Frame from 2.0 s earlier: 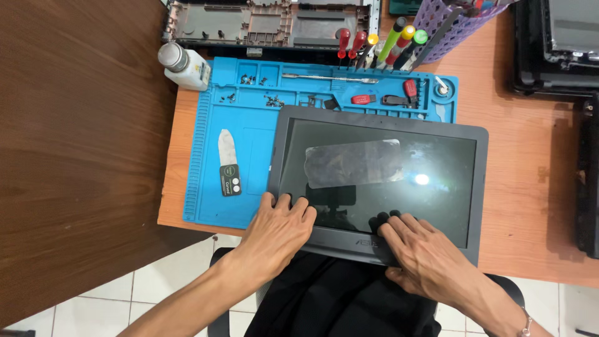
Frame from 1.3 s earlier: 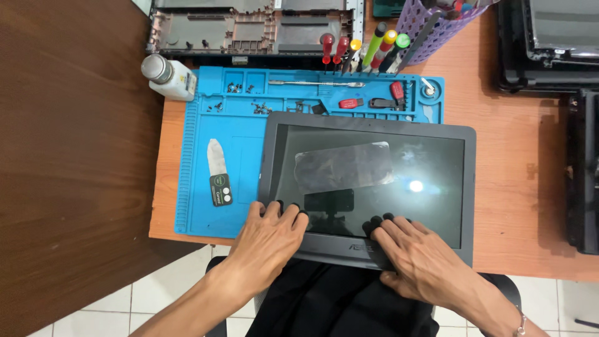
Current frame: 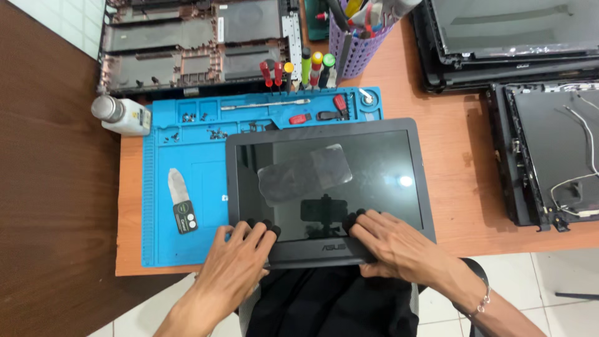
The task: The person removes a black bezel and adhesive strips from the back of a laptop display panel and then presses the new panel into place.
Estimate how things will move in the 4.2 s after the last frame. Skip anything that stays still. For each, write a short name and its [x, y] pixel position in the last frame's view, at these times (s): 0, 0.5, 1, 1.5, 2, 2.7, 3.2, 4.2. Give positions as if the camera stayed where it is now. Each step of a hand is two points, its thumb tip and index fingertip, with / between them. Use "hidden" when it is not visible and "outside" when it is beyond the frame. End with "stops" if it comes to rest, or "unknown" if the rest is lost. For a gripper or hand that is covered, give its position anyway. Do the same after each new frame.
gray ASUS laptop display assembly: [328, 194] [342, 178] [349, 172] [348, 169] [348, 169] [344, 166] [344, 166] [342, 161]
dark thin plastic sheet: [304, 174] [304, 174] [304, 174] [326, 146] [297, 152] [279, 270] [275, 271] [289, 248]
left hand: [262, 273]/[271, 239] [269, 248]/[278, 223] [294, 251]/[284, 209] [316, 170]/[303, 123] [265, 157]/[262, 149] [255, 261]/[256, 271] [251, 261]/[252, 273] [271, 229]/[271, 230]
right hand: [363, 272]/[357, 232] [372, 263]/[370, 221] [375, 246]/[375, 211] [376, 243]/[370, 205] [376, 242]/[368, 204] [374, 236]/[366, 199] stops

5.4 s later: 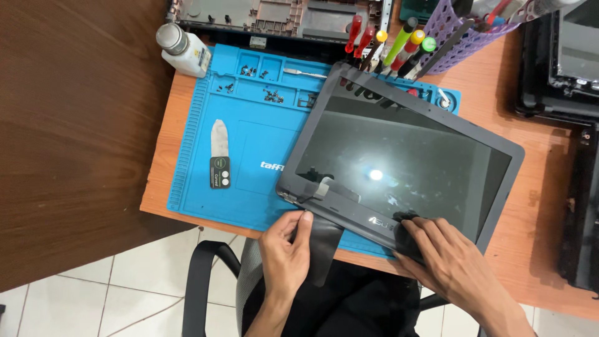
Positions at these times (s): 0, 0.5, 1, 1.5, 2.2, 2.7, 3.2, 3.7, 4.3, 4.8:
dark thin plastic sheet: [324, 241] [313, 243] [307, 244] [320, 234] [324, 235] [315, 237] [223, 218] [230, 175] stops
left hand: [309, 214]/[311, 216] [300, 215]/[301, 217] [297, 219]/[299, 219] [305, 214]/[307, 217] [306, 217]/[306, 221] [302, 214]/[301, 217] [212, 200]/[214, 206] [299, 233]/[312, 184] [299, 218]/[306, 184] [293, 214]/[301, 185]
right hand: [400, 258]/[410, 219] [399, 258]/[410, 220] [400, 261]/[411, 221] [397, 262]/[407, 223] [348, 243]/[363, 201] [351, 241]/[362, 211] [351, 237]/[364, 210] [341, 234]/[365, 206] [310, 220]/[331, 194] [312, 218]/[326, 196]

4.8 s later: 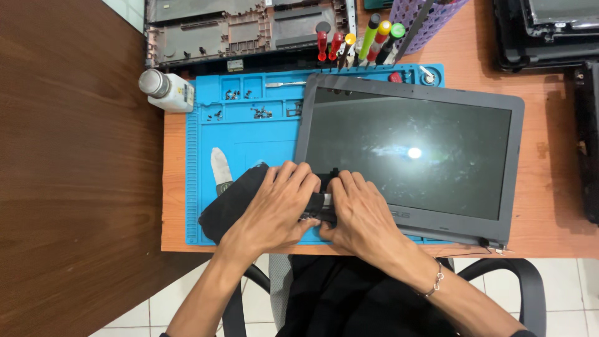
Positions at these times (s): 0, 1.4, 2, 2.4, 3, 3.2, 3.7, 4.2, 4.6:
left hand: [310, 221]/[311, 193] [309, 224]/[313, 191] [287, 218]/[303, 219] [296, 222]/[299, 221] [302, 228]/[297, 231] [301, 227]/[299, 226] [304, 222]/[299, 219] [273, 206]/[247, 177] [254, 192]/[247, 183]

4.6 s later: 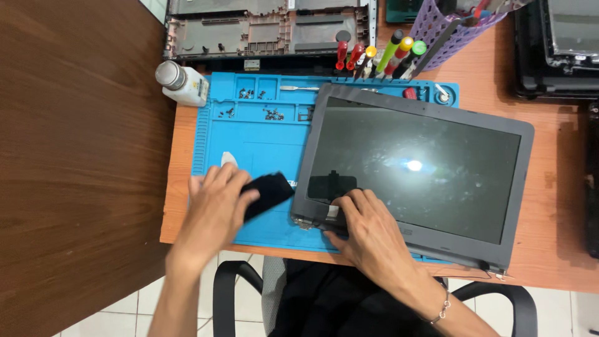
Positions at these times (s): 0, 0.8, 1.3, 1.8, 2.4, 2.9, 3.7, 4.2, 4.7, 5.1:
dark thin plastic sheet: [248, 200] [309, 154] [313, 160] [315, 162] [319, 163] [323, 162] [337, 159] [336, 158] [333, 157] [337, 146]
left hand: [255, 195]/[249, 185] [329, 169]/[332, 174] [333, 180]/[342, 180] [334, 185]/[342, 191] [329, 191]/[343, 186] [301, 169]/[306, 162] [291, 227]/[293, 197] [290, 226]/[293, 197] [291, 225]/[289, 201] [291, 224]/[289, 202]
right hand: [330, 235]/[338, 205] [328, 235]/[335, 203] [329, 235]/[333, 203] [331, 237]/[333, 204] [338, 224]/[350, 198] [338, 186]/[348, 189] [340, 181]/[348, 193] [339, 179]/[344, 188] [338, 182]/[345, 192] [341, 171]/[346, 177]

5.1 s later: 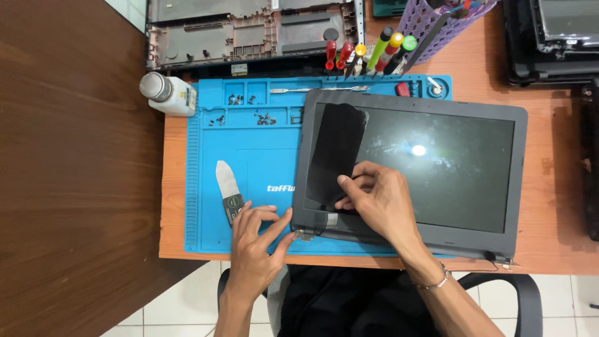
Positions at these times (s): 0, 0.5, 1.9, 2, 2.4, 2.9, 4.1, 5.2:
dark thin plastic sheet: [337, 154] [344, 161] [346, 163] [347, 166] [347, 160] [348, 162] [360, 154] [352, 167]
right hand: [342, 178]/[348, 183] [336, 190]/[355, 203] [329, 194]/[337, 201] [332, 197]/[344, 208] [331, 187]/[347, 202] [332, 191]/[344, 207] [338, 178]/[339, 181] [320, 189]/[326, 172]

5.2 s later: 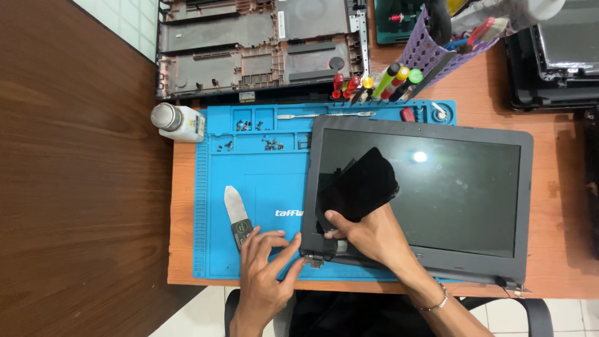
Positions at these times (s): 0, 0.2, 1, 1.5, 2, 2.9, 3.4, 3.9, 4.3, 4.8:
dark thin plastic sheet: [359, 190] [356, 199] [349, 165] [360, 158] [363, 172] [357, 190] [356, 195] [356, 195] [350, 193] [350, 196]
left hand: [304, 261]/[300, 237] [305, 261]/[301, 238] [306, 260]/[301, 237] [304, 259]/[301, 236] [306, 260]/[302, 236] [304, 261]/[300, 238] [304, 262]/[299, 239] [306, 224]/[291, 199] [313, 225]/[302, 205] [316, 226]/[300, 208]
right hand: [329, 213]/[334, 194] [326, 221]/[331, 215] [333, 196]/[350, 210] [331, 186]/[337, 198] [330, 194]/[334, 193] [326, 212]/[330, 203] [326, 221]/[330, 217] [327, 224]/[331, 214] [328, 219]/[332, 215] [331, 225]/[336, 217]

